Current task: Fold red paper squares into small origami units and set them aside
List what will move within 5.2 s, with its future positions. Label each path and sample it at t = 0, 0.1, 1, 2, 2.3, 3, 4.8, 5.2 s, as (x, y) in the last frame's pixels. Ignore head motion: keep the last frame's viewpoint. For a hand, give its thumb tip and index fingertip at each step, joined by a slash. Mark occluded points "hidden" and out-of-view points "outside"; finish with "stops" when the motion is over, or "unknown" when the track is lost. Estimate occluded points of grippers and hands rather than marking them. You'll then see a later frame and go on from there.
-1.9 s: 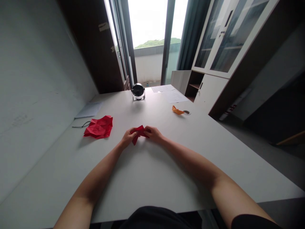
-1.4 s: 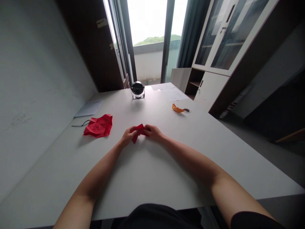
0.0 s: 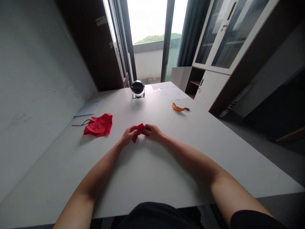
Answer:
left hand: (138, 130)/(140, 128) (139, 130)/(140, 128) (137, 127)/(141, 128) (136, 127)/(141, 128) (136, 127)/(141, 128) (138, 128)/(140, 130) (132, 125)/(134, 128) (134, 128)/(135, 124)
right hand: (144, 131)/(145, 131) (144, 131)/(145, 131) (144, 131)/(145, 132) (145, 131)/(146, 132) (145, 131)/(146, 132) (146, 129)/(146, 129) (146, 125)/(148, 129) (147, 125)/(149, 129)

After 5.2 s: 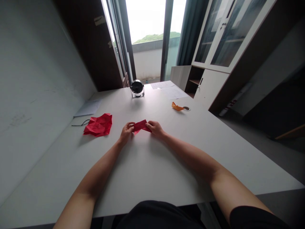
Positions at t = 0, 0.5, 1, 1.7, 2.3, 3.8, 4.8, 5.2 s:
left hand: (134, 127)/(135, 124) (137, 129)/(137, 123) (134, 126)/(135, 127) (135, 128)/(136, 128) (136, 130)/(137, 130) (141, 132)/(139, 134) (139, 128)/(141, 123) (141, 129)/(142, 123)
right hand: (146, 124)/(149, 128) (146, 125)/(148, 129) (146, 125)/(146, 125) (145, 127)/(144, 127) (144, 128)/(145, 128) (144, 130)/(142, 130) (143, 130)/(143, 127) (142, 129)/(143, 129)

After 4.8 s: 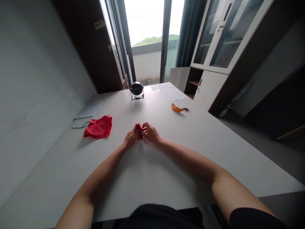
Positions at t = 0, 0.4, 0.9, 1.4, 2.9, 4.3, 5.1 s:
left hand: (139, 129)/(140, 125) (140, 131)/(141, 125) (142, 133)/(143, 127) (137, 131)/(139, 125) (137, 130)/(137, 130) (139, 132)/(138, 133) (139, 132)/(140, 132)

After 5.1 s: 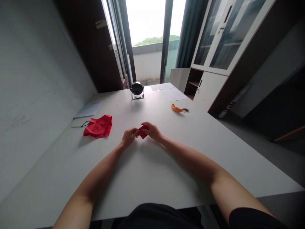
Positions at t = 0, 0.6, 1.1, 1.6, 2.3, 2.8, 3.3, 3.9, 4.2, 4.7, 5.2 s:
folded red origami paper: (143, 132) (141, 126) (139, 127) (140, 126) (140, 131) (141, 131) (140, 133) (140, 131) stops
right hand: (143, 130)/(142, 125) (143, 130)/(142, 128) (144, 130)/(144, 130) (144, 128)/(144, 128) (143, 130)/(142, 129) (143, 131)/(143, 133) (144, 128)/(145, 130) (142, 130)/(141, 130) (143, 129)/(141, 129) (143, 130)/(142, 129) (143, 131)/(142, 132)

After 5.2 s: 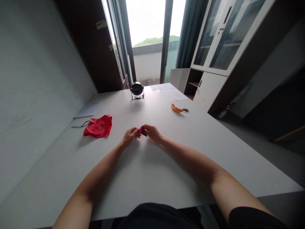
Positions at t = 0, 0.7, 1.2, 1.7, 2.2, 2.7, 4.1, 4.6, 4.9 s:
left hand: (139, 130)/(140, 132) (139, 131)/(138, 131) (139, 131)/(139, 131) (139, 130)/(139, 131) (137, 129)/(137, 130) (139, 131)/(139, 132) (131, 126)/(131, 126) (132, 127)/(132, 127) (136, 131)/(137, 128)
right hand: (143, 131)/(142, 132) (144, 127)/(141, 126) (142, 131)/(144, 131) (142, 132)/(142, 132) (142, 130)/(145, 133) (142, 131)/(142, 132) (144, 132)/(142, 129) (144, 130)/(146, 133) (143, 132)/(145, 133)

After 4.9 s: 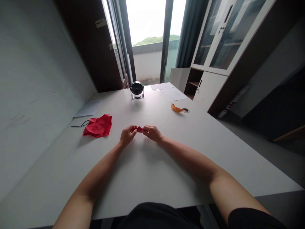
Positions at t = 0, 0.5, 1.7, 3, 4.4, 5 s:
folded red origami paper: (139, 130) (140, 130) (140, 130) (139, 128) (173, 112) (172, 111)
left hand: (136, 130)/(137, 127) (140, 133)/(140, 133) (138, 131)/(139, 131) (133, 129)/(135, 130) (124, 126)/(125, 125) (105, 127)/(105, 124)
right hand: (143, 131)/(145, 133) (143, 130)/(142, 129) (143, 131)/(144, 132) (145, 129)/(147, 131) (178, 112)/(179, 114) (167, 115)/(168, 117)

